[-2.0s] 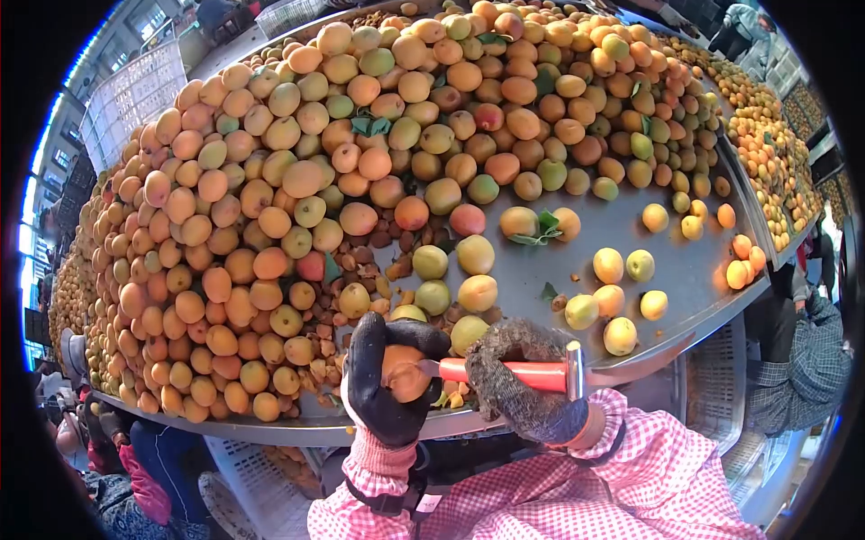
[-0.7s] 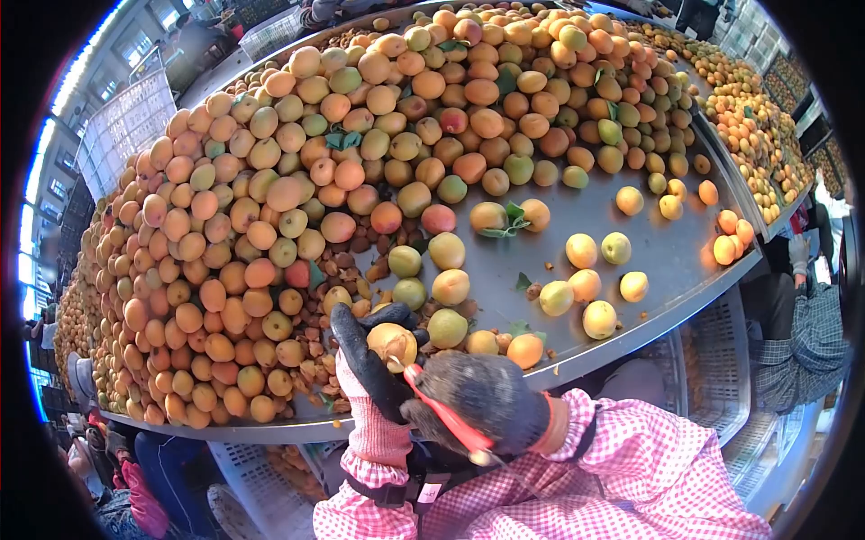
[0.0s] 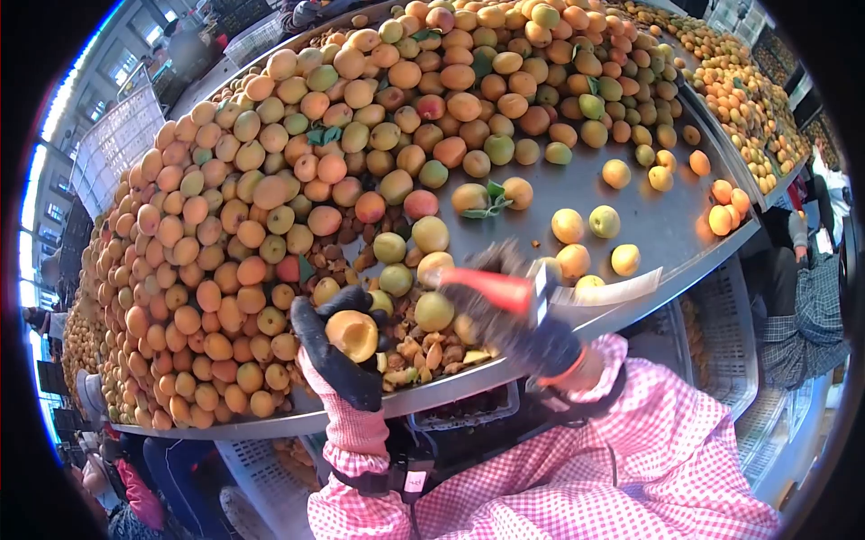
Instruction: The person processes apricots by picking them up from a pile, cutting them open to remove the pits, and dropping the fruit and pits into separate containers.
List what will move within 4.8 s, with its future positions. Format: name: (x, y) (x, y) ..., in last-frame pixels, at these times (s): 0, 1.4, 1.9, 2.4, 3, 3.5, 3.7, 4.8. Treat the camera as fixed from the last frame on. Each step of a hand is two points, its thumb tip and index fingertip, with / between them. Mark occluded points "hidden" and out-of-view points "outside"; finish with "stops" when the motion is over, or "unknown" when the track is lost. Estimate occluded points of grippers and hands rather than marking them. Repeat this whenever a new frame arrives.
red-handled curved pitting knife: (538, 296) (491, 465) outside outside outside (538, 531) (537, 536) (543, 527)
yellow-green apricot: (435, 269) (426, 482) outside outside outside outside outside outside
left hand: (299, 313)/(343, 299) (375, 495)/(399, 433) outside outside/(374, 536) outside outside/(502, 517) outside outside/(455, 519)
right hand: (448, 304)/(462, 282) (510, 503)/(513, 464) outside outside outside outside outside/(532, 539) outside/(539, 531)

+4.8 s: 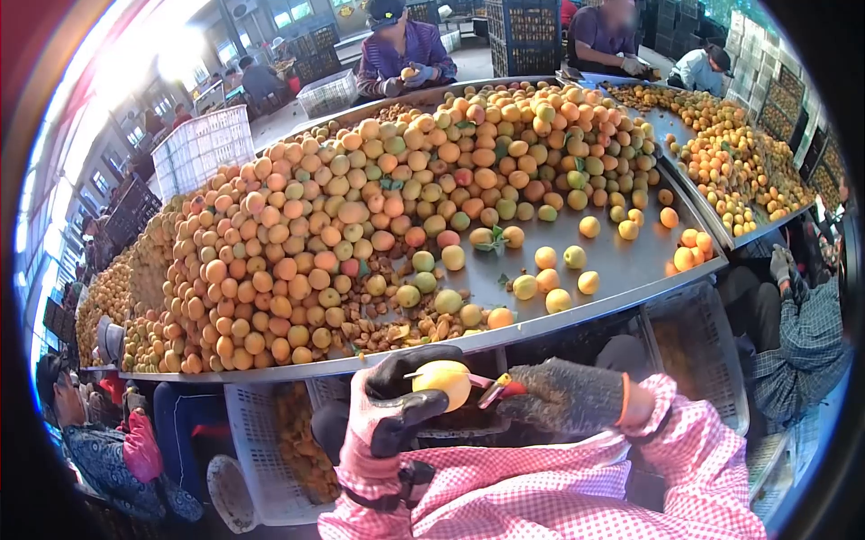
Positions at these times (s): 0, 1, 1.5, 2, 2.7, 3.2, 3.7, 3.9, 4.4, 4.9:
red-handled curved pitting knife: (493, 389) (421, 288) (405, 284) (404, 289) (401, 284) (401, 288) (398, 286) (396, 288) (430, 261) (412, 247)
yellow-green apricot: (441, 385) (395, 286) (372, 270) (374, 266) (369, 272) (370, 274) (373, 277) (371, 270) (371, 271) (393, 271)
left hand: (439, 401)/(437, 350) (402, 282)/(398, 275) (363, 266)/(378, 260) (362, 263)/(376, 254) (368, 276)/(374, 262) (362, 265)/(374, 261) (382, 272)/(377, 261) (371, 265)/(368, 255) (363, 264)/(382, 256) (374, 257)/(396, 256)
right hand: (506, 411)/(492, 401) (422, 303)/(425, 301) (408, 294)/(412, 288) (400, 309)/(403, 298) (403, 302)/(398, 291) (412, 308)/(402, 287) (407, 300)/(417, 291) (402, 307)/(407, 299) (429, 276)/(444, 268) (405, 265)/(411, 262)

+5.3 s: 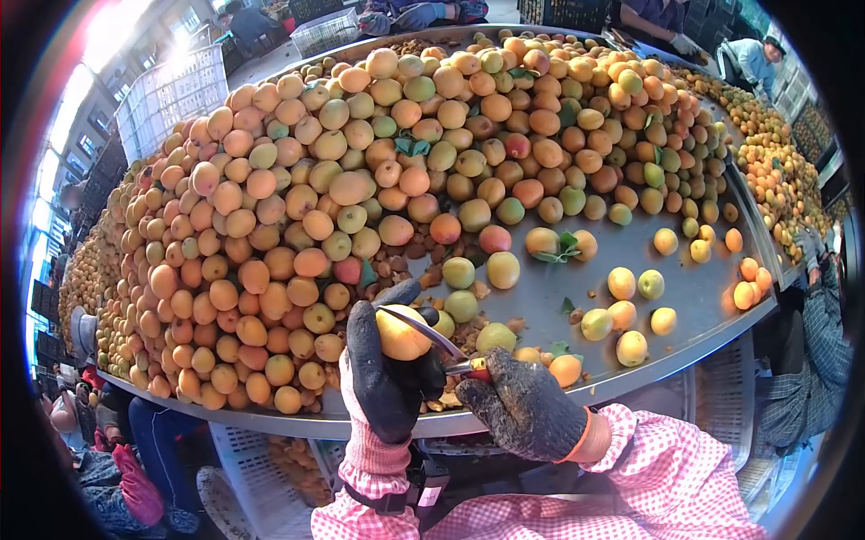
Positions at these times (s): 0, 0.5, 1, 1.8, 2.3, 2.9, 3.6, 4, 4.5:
red-handled curved pitting knife: (465, 364) (458, 362) (442, 335) (430, 352) (460, 336) (436, 351) (429, 328) (427, 376) (425, 361)
yellow-green apricot: (401, 332) (393, 331) (408, 322) (395, 342) (411, 328) (365, 344) (394, 314) (399, 360) (358, 338)
left hand: (403, 336)/(371, 289) (349, 316)/(387, 295) (367, 307)/(399, 298) (404, 349)/(379, 323) (428, 330)/(391, 311) (391, 362)/(339, 309) (392, 328)/(376, 298) (403, 341)/(420, 336) (325, 315)/(377, 312)
right hand: (459, 399)/(474, 376) (452, 397)/(475, 377) (464, 379)/(466, 340) (433, 390)/(443, 369) (458, 374)/(445, 366) (442, 389)/(419, 367) (418, 360)/(437, 343) (446, 425)/(414, 389) (433, 387)/(429, 364)

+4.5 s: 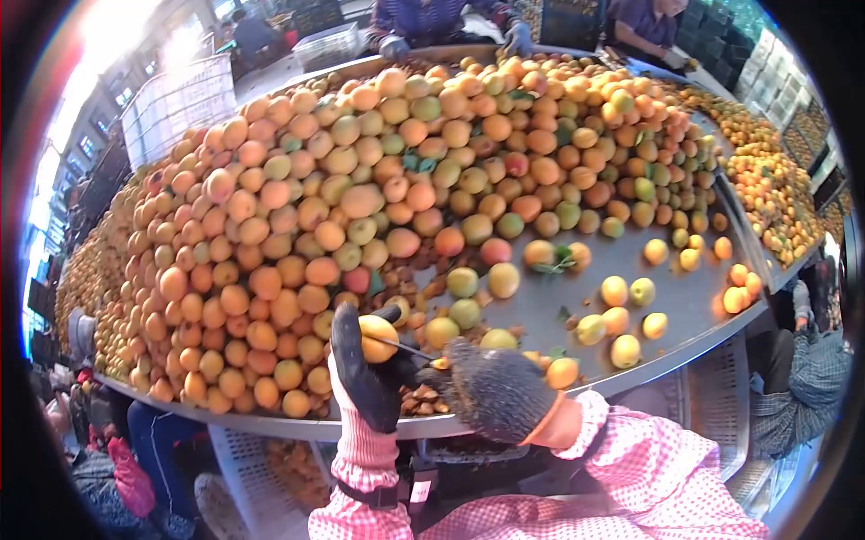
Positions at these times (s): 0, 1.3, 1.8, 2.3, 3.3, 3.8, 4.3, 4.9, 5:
red-handled curved pitting knife: (435, 360) (431, 359) (441, 356) (440, 369) (450, 343) (467, 343) (427, 355) (460, 342) (500, 310)
yellow-green apricot: (374, 337) (403, 329) (392, 316) (385, 332) (410, 331) (409, 325) (396, 340) (351, 327) (375, 341)
left hand: (346, 316)/(391, 315) (411, 314)/(404, 297) (390, 334)/(371, 286) (382, 354)/(380, 295) (414, 324)/(414, 304) (424, 330)/(362, 282) (404, 323)/(396, 310) (321, 311)/(354, 293) (353, 327)/(367, 303)
right hand: (443, 384)/(439, 363) (419, 379)/(416, 349) (432, 376)/(430, 360) (436, 408)/(421, 383) (457, 371)/(441, 357) (453, 364)/(472, 344) (447, 387)/(447, 361) (468, 381)/(460, 348) (501, 340)/(514, 314)

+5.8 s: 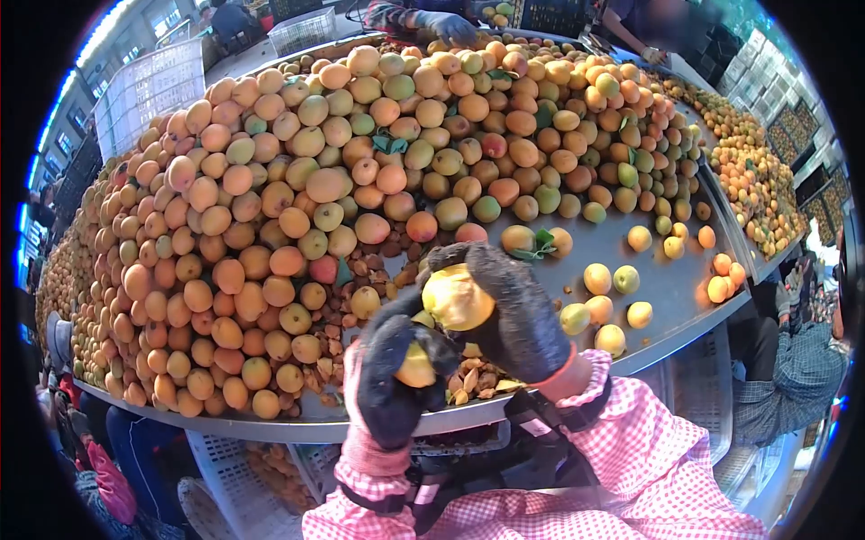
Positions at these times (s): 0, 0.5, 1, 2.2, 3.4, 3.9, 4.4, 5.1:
red-handled curved pitting knife: (486, 297) (491, 294) (491, 294) outside (507, 517) (495, 411) (461, 285) (616, 311)
yellow-green apricot: (457, 297) (462, 474) (483, 535) outside (499, 535) (477, 416) (396, 290) (405, 358)
yellow apricot half: (415, 364) (234, 496) hidden hidden hidden hidden hidden hidden
left hand: (428, 345)/(423, 312) (201, 482)/(206, 453) (457, 536)/(503, 505) outside (473, 533)/(475, 494) (399, 416)/(462, 365) (417, 281)/(394, 249) (441, 356)/(361, 279)
right hand: (464, 282)/(449, 249) (470, 486)/(448, 441) (547, 459)/(570, 443) outside outside (521, 473)/(487, 438) (463, 328)/(458, 301) (538, 326)/(561, 299)

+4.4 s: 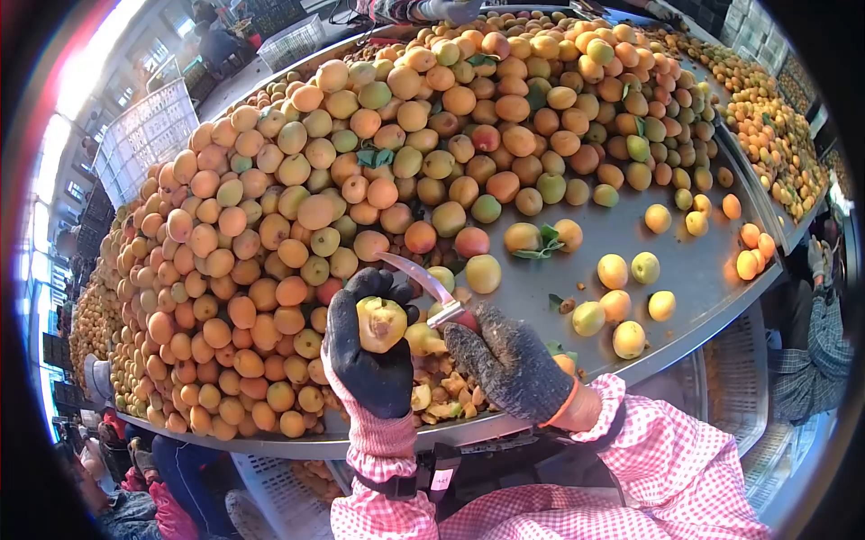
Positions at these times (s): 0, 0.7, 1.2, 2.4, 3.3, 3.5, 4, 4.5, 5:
red-handled curved pitting knife: (446, 310) (590, 361) (579, 371) (487, 434) (542, 320) (540, 305) (516, 360) (573, 350) (566, 329)
yellow-green apricot: (380, 324) (389, 394) (407, 384) (410, 375) (415, 373) (430, 377) (418, 367) (426, 359) (429, 380)
left hand: (399, 313)/(374, 282) (429, 386)/(334, 326) (355, 350)/(406, 337) (397, 328)/(420, 340) (441, 353)/(400, 303) (438, 347)/(424, 311) (424, 341)/(398, 301) (437, 338)/(387, 283) (444, 364)/(388, 298)
right hand: (451, 355)/(445, 327) (499, 377)/(530, 341) (518, 381)/(506, 356) (443, 441)/(441, 421) (476, 343)/(463, 347) (495, 324)/(483, 324) (465, 382)/(459, 360) (493, 369)/(491, 350) (505, 341)/(501, 344)

